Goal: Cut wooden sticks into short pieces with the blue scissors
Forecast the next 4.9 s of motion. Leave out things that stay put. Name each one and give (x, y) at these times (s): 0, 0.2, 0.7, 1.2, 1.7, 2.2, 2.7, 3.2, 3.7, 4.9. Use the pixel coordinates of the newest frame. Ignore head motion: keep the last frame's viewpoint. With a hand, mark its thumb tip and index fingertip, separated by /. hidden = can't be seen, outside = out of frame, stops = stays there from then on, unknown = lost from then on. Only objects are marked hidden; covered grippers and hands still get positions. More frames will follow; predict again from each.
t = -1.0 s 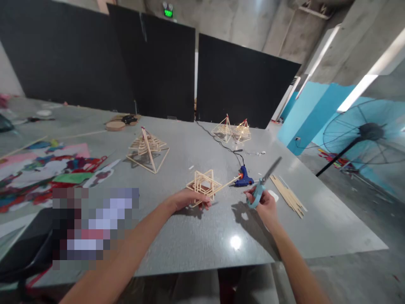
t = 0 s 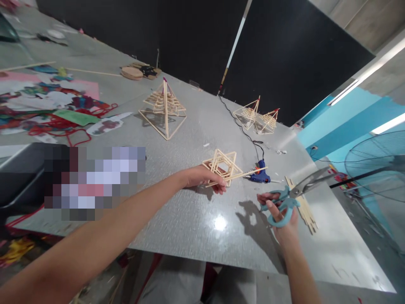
blue-handled scissors: (289, 200) (282, 194) (265, 205) (258, 202) (254, 202) stops
long wooden stick: (235, 177) (236, 177) (240, 181) stops
right hand: (268, 200)/(272, 200) (269, 199)/(270, 200) (252, 216)/(259, 211) (246, 217)/(253, 211) (243, 218)/(250, 212) stops

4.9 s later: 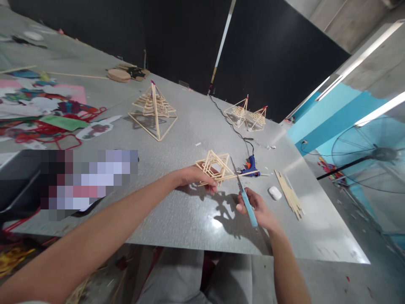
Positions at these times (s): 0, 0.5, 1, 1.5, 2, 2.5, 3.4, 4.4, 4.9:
right hand: (233, 207)/(240, 203) (233, 208)/(240, 203) (234, 206)/(241, 202) (234, 203)/(242, 204) stops

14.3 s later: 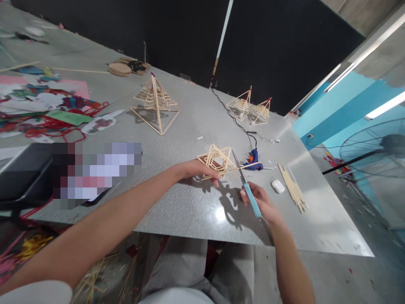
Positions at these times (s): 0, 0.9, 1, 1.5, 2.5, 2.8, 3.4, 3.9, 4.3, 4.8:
left hand: (221, 179)/(219, 180) (221, 179)/(219, 180) (221, 179)/(219, 180) (221, 179)/(218, 182) (221, 179)/(219, 181) (221, 179)/(218, 181) (221, 180)/(219, 181) (221, 180)/(218, 181) (221, 180)/(217, 181) (222, 159)/(208, 173)

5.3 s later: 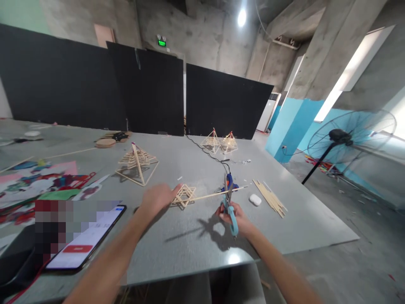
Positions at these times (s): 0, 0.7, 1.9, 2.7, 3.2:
blue-handled scissors: (230, 208) (214, 198) (214, 196) (205, 206) (205, 209)
long wooden stick: (215, 194) (206, 183) (201, 183) (185, 201) (191, 197)
left hand: (183, 186)/(170, 201) (218, 235)/(215, 192) (193, 199)/(200, 188) (193, 194)/(192, 208) (195, 197)/(186, 212)
right hand: (219, 217)/(221, 212) (200, 203)/(204, 200) (199, 205)/(209, 207) (195, 222)/(207, 217) (192, 226)/(199, 224)

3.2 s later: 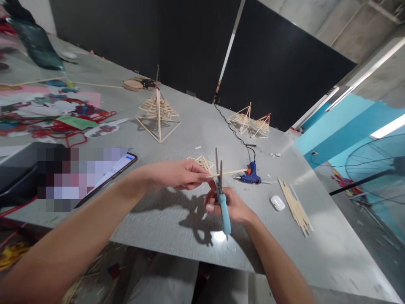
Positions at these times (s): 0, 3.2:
blue-handled scissors: (221, 195) (251, 226)
long wooden stick: (212, 177) (267, 229)
left hand: (219, 179)/(200, 192) (257, 222)/(252, 237)
right hand: (203, 210)/(209, 209) (234, 223)/(248, 218)

